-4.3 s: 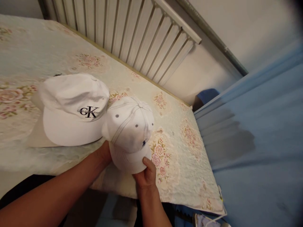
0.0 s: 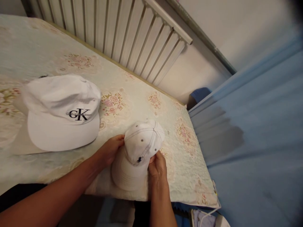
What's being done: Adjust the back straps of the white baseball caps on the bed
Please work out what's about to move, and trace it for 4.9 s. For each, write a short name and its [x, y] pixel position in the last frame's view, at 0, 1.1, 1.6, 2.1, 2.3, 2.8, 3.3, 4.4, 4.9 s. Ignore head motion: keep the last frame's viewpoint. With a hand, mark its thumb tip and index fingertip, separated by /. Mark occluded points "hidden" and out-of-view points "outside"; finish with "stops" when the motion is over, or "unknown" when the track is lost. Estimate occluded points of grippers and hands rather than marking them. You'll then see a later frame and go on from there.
white cap with small pony logo: [137, 153] [158, 113] [166, 121] [166, 124] stops
left hand: [130, 144]/[132, 138] [125, 134]/[126, 133] [126, 136]/[127, 135] [127, 136]/[127, 136] [128, 137]/[127, 136] stops

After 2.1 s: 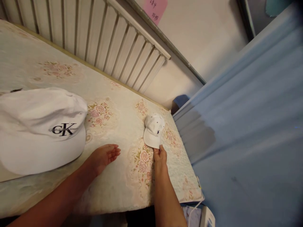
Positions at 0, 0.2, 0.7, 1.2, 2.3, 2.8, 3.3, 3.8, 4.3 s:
white cap with CK logo: [43, 129] [43, 129] [43, 129] [43, 129] [43, 129] [42, 128] [78, 109] [117, 130] [112, 148]
right hand: [160, 144]/[161, 143] [157, 147]/[162, 145] [155, 147]/[159, 144] [156, 148]/[159, 145] [102, 152]/[104, 147] [50, 172]/[51, 140] [81, 139]/[84, 126] [131, 144]/[129, 141] [134, 175]/[129, 163]

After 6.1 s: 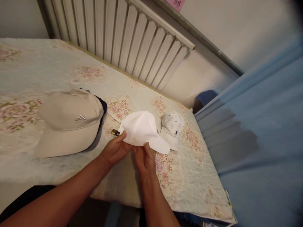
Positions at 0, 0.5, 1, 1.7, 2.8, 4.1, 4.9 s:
white cap with CK logo: [142, 131] [143, 131] [140, 132] [138, 128] [137, 148] [134, 145] [142, 137]
left hand: [127, 130]/[134, 124] [124, 128]/[131, 122] [132, 134]/[139, 129] [133, 135]/[139, 126] [125, 129]/[137, 130] [121, 129]/[136, 134] [133, 145]/[133, 133]
right hand: [147, 140]/[145, 131] [149, 140]/[151, 132] [146, 140]/[148, 132] [152, 141]/[156, 131] [162, 144]/[147, 139] [154, 144]/[143, 140] [155, 139]/[151, 133]

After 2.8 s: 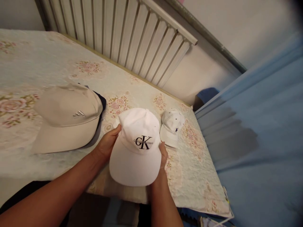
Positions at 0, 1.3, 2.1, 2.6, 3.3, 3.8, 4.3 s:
white cap with CK logo: [136, 145] [134, 142] [141, 133] [144, 131] [137, 127] [138, 127] [136, 129]
left hand: [124, 126]/[137, 127] [120, 125]/[135, 131] [133, 142]/[132, 130] [125, 131]/[129, 125] [131, 133]/[136, 125] [130, 130]/[135, 122] [131, 134]/[134, 124]
right hand: [162, 141]/[147, 136] [153, 141]/[143, 137] [155, 136]/[151, 130] [166, 136]/[166, 129] [156, 136]/[157, 128] [161, 136]/[161, 131] [162, 136]/[159, 131]

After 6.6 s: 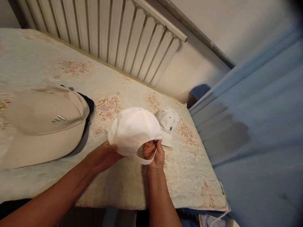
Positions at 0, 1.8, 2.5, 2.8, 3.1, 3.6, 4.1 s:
white cap with CK logo: [134, 131] [125, 132] [130, 130] [128, 128] [128, 127] [125, 129] [126, 129]
left hand: [119, 144]/[128, 133] [110, 124]/[117, 124] [131, 154]/[133, 158] [127, 147]/[132, 154] [125, 142]/[129, 148] [135, 152]/[133, 155] [141, 162]/[136, 153]
right hand: [158, 137]/[157, 137] [136, 146]/[135, 142] [138, 144]/[136, 141] [139, 143]/[137, 138] [138, 141]/[137, 140] stops

